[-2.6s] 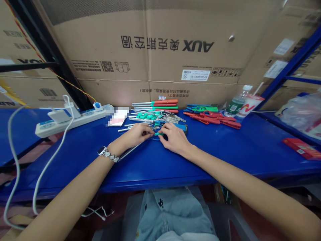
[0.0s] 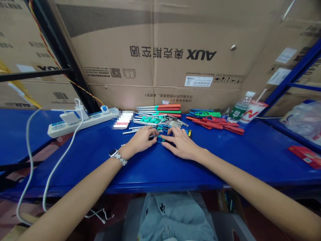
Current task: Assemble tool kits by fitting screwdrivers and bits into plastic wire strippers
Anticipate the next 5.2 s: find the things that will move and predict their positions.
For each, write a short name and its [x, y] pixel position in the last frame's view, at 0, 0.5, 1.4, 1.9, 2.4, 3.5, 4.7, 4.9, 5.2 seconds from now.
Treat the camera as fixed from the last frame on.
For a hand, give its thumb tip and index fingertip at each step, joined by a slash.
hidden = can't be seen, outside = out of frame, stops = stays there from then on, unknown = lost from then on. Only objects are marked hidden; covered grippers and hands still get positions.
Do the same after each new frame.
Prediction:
blue plastic handle cover: hidden hidden hidden hidden hidden [162, 124] [160, 137] stops
left hand: [156, 137]/[159, 136] [156, 137]/[158, 139] [150, 138]/[153, 139] [150, 139]/[150, 142] [149, 140]/[152, 138] [156, 126]/[157, 126] [165, 144]/[162, 136] stops
right hand: [164, 142]/[160, 136] [168, 139]/[164, 138] [167, 142]/[166, 140] [167, 141]/[166, 140] [167, 140]/[165, 139] [168, 130]/[167, 125] [166, 142]/[161, 137] [167, 141]/[164, 137] [167, 142]/[166, 137]

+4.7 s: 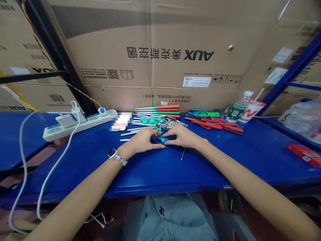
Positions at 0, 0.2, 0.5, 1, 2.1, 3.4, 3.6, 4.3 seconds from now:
small green plastic trigger: [162, 141] [162, 141] [162, 141] [164, 139] [164, 129] hidden hidden hidden
blue lighter body with long metal tube: [164, 142] [164, 141] [165, 141] [165, 141] [163, 129] [139, 124] [142, 125] [149, 131]
blue plastic handle cover: [159, 139] [160, 138] [161, 138] [163, 138] [164, 128] [138, 123] [140, 125] hidden
small green plastic collar: hidden hidden hidden hidden hidden hidden [166, 112] [178, 120]
left hand: [164, 146]/[161, 137] [164, 145]/[161, 139] [165, 145]/[162, 139] [165, 143]/[163, 138] [162, 123]/[158, 133] [143, 123]/[142, 129] [147, 122]/[146, 129] [154, 130]/[154, 134]
right hand: [165, 144]/[160, 139] [166, 143]/[163, 138] [166, 143]/[165, 138] [167, 143]/[166, 140] [165, 136]/[164, 133] [151, 122]/[152, 121] [157, 113]/[157, 115] [177, 114]/[179, 119]

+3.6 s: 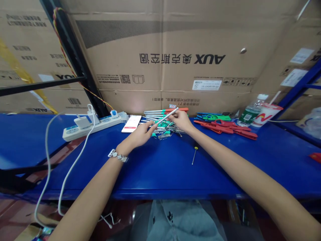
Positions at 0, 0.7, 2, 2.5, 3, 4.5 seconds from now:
blue lighter body with long metal tube: [152, 127] [160, 134] [165, 135] [168, 132] [176, 132] [172, 143]
blue plastic handle cover: [151, 127] hidden [164, 136] [166, 133] [176, 139] [177, 141]
small green plastic collar: [175, 114] [188, 123] [168, 134] [170, 129] [172, 111] hidden
black and yellow screwdriver: [195, 151] [195, 151] hidden hidden hidden [199, 139]
left hand: [158, 125]/[156, 132] [164, 133]/[163, 137] [167, 138]/[171, 128] [173, 133]/[177, 125] [171, 105]/[176, 115] [181, 146]/[179, 141]
right hand: [166, 116]/[167, 118] [188, 117]/[189, 122] [167, 133]/[173, 133] [173, 129]/[177, 128] [174, 130]/[174, 138] [195, 140]/[196, 134]

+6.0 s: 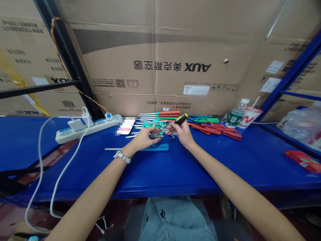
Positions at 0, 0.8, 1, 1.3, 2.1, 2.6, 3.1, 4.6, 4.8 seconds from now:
black and yellow screwdriver: [178, 123] [180, 121] [179, 121] [178, 119] [174, 123] [170, 122] [168, 123] stops
left hand: [160, 138]/[160, 135] [162, 137]/[161, 138] [162, 137]/[161, 138] [165, 139]/[165, 137] [166, 149]/[162, 144] [165, 148]/[161, 145] [166, 144]/[164, 135] [176, 115]/[172, 113] [172, 114]/[174, 112]
right hand: [169, 122]/[175, 121] [172, 121]/[176, 121] [170, 121]/[176, 120] [170, 120]/[176, 119] [166, 126]/[171, 123] [163, 127]/[167, 122] [161, 128]/[167, 130] [157, 128]/[164, 128] [161, 130]/[164, 131]

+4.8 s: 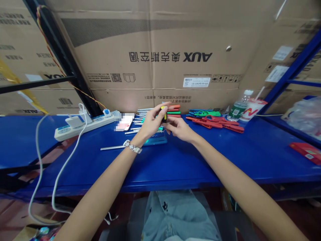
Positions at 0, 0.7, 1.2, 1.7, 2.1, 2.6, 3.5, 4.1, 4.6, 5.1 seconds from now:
left hand: [170, 107]/[172, 105] [173, 107]/[168, 108] [175, 108]/[168, 105] [173, 108]/[171, 106] [168, 110]/[170, 110] [165, 143]/[165, 138] stops

